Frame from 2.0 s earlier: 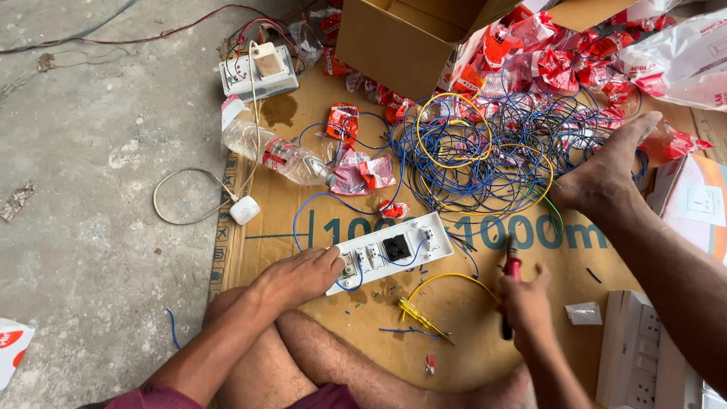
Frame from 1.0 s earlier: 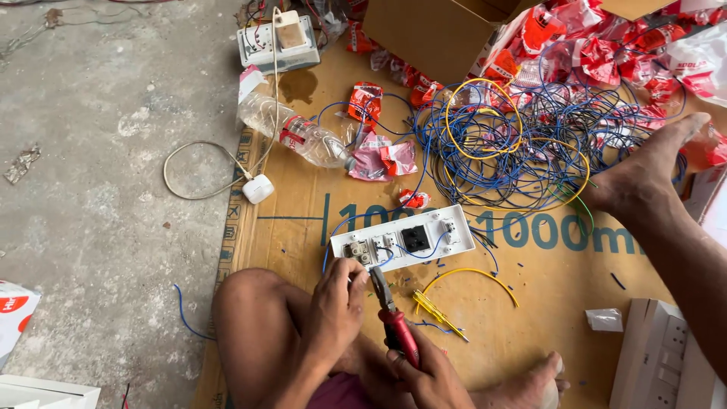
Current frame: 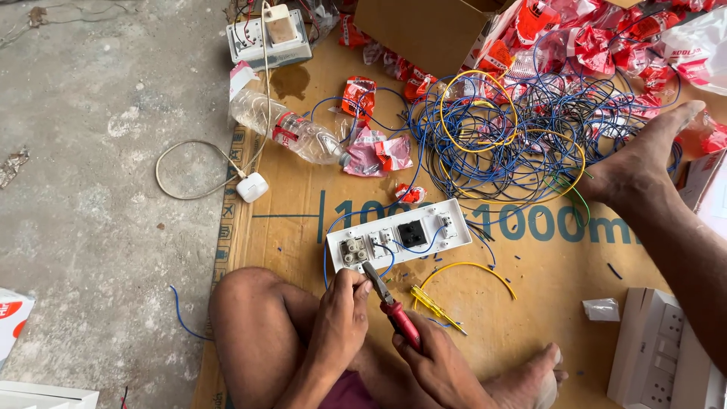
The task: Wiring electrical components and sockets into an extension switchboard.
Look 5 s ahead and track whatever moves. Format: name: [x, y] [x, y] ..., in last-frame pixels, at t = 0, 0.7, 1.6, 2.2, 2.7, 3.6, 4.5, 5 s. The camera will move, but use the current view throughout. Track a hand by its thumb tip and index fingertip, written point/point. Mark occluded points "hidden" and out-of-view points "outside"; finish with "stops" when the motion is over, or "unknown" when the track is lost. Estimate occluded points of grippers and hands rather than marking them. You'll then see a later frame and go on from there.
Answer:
red-handled pliers: [394, 311] [393, 307] [445, 312] [423, 297] [422, 304] [397, 259] [405, 268] [405, 277]
long blue wire: [348, 214] [345, 211] [321, 179] stops
left hand: [370, 284]/[361, 283] [355, 276]/[352, 277] [384, 277]/[389, 271] [394, 265]/[391, 276] [391, 279]/[388, 287] [367, 255]/[375, 269] [374, 257]/[388, 262] [397, 266]/[392, 269]
right hand: [397, 343]/[399, 319] [390, 332]/[388, 323] [435, 339]/[437, 310] [416, 321]/[420, 292] [425, 326]/[427, 295] [426, 279]/[408, 242] [425, 291]/[415, 259] [398, 290]/[405, 284]

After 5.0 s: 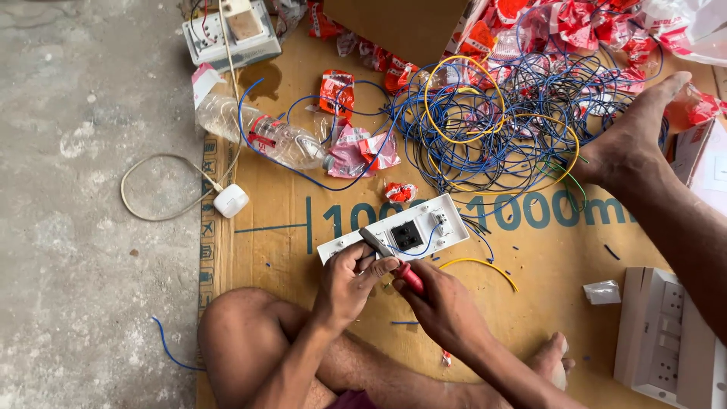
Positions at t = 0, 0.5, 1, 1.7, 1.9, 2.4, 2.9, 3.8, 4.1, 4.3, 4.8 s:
red-handled pliers: [402, 268] [482, 235] [525, 261] stops
yellow tester screwdriver: [413, 295] [413, 295] [413, 295] hidden hidden hidden hidden [432, 274] [437, 244] [418, 274] [376, 232]
left hand: [395, 261]/[389, 264] [387, 261]/[358, 272] [353, 291]/[351, 280] [351, 299]/[362, 306] [358, 311]/[348, 289] [358, 309]/[359, 319] [361, 308]/[360, 325] [345, 243]/[332, 238] [349, 243]/[333, 239] [348, 243]/[333, 240] [330, 240]/[334, 241]
right hand: [398, 286]/[404, 277] [467, 252]/[468, 241] [441, 301]/[441, 271] [386, 304]/[364, 284] [386, 304]/[363, 283] [385, 308]/[363, 290] [381, 310]/[367, 294] [450, 295]/[451, 280] [447, 260]/[440, 246] [426, 288]/[422, 270] [396, 247]/[402, 221]

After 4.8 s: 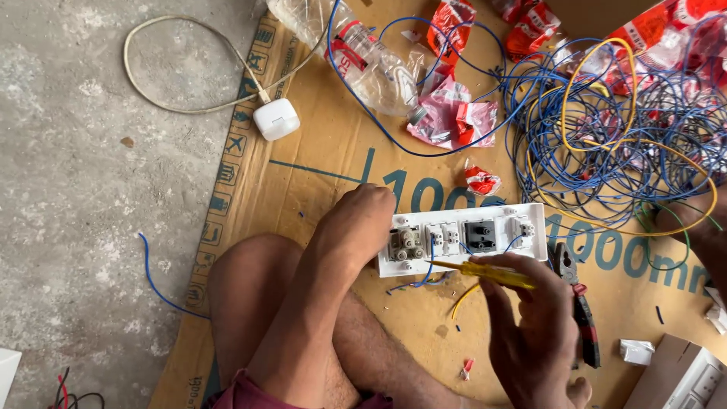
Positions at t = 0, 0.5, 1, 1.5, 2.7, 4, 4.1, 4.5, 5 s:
yellow tester screwdriver: [484, 270] [458, 264] [432, 268] [436, 264] [442, 261] [439, 298] [438, 299] hidden hidden
right hand: [484, 284]/[513, 261] [460, 275]/[483, 247] [430, 278]/[432, 253] [449, 276]/[444, 245] [455, 282]/[445, 268] [406, 277]/[425, 299] [403, 273]/[419, 296] [401, 266]/[409, 289] [402, 264]/[414, 290]

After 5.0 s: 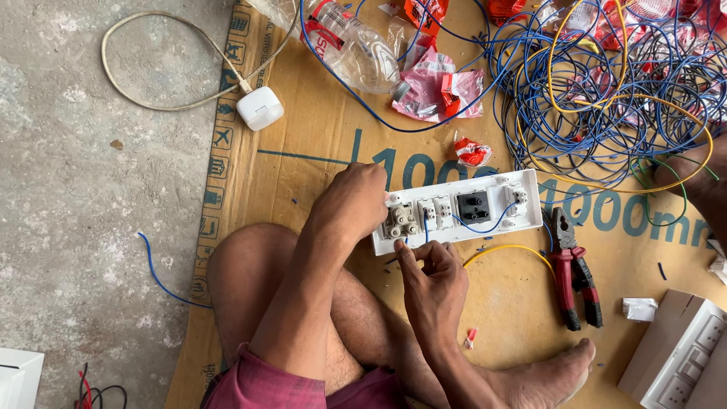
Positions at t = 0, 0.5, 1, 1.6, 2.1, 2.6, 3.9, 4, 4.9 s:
white switchboard panel: [457, 211] [455, 211] [456, 208] [457, 201] [460, 196] [459, 199] stops
left hand: [374, 200]/[374, 197] [373, 200]/[373, 195] [367, 196]/[370, 198] [387, 224]/[394, 188] [398, 250]/[406, 173] [394, 240]/[406, 184] [396, 220]/[415, 207] [396, 237]/[426, 204] [390, 246]/[410, 220]
right hand: [400, 246]/[414, 271] [397, 242]/[415, 267] [399, 241]/[417, 265] [401, 243]/[415, 251] [410, 249]/[419, 235] [412, 246]/[425, 234] [422, 241]/[433, 238] [420, 238]/[431, 235] [459, 231]/[471, 214]

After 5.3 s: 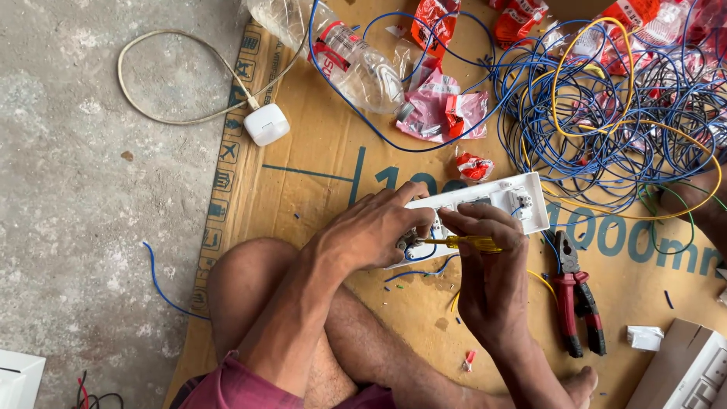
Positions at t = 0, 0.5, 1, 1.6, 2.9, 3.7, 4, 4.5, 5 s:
yellow tester screwdriver: [463, 242] [440, 252] [445, 260] [450, 274] [451, 268] [446, 270] [445, 263] [449, 263] [546, 267]
right hand: [462, 242]/[469, 219] [444, 263]/[449, 228] [442, 273]/[451, 230] [434, 277]/[447, 234] [436, 267]/[448, 246] [434, 269]/[445, 249] [431, 262]/[450, 245] [427, 256]/[461, 244] [511, 238]/[547, 236]

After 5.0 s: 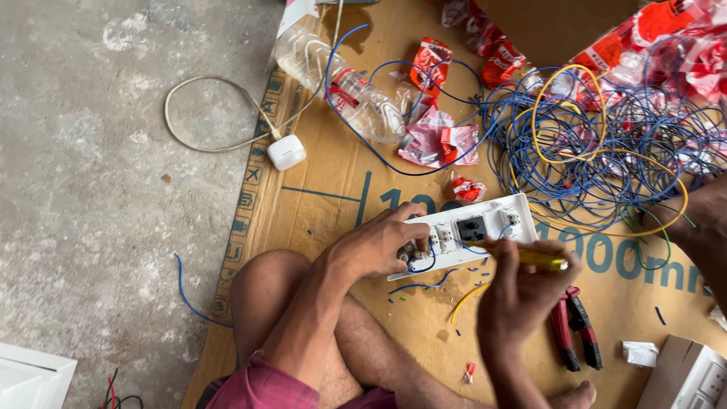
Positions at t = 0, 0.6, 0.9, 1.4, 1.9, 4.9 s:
white switchboard panel: [459, 235] [472, 238] [466, 244] [489, 245] stops
yellow tester screwdriver: [523, 257] [604, 253] [578, 261] [592, 314] stops
left hand: [401, 269]/[418, 248] [412, 250]/[436, 204] [412, 277]/[429, 196] [383, 164]/[381, 170] [369, 161]/[376, 169] unknown
right hand: [496, 242]/[527, 239] [556, 247]/[554, 250] [529, 257]/[533, 264] [561, 237]/[581, 215] [722, 200]/[708, 172] [689, 160]/[708, 155]

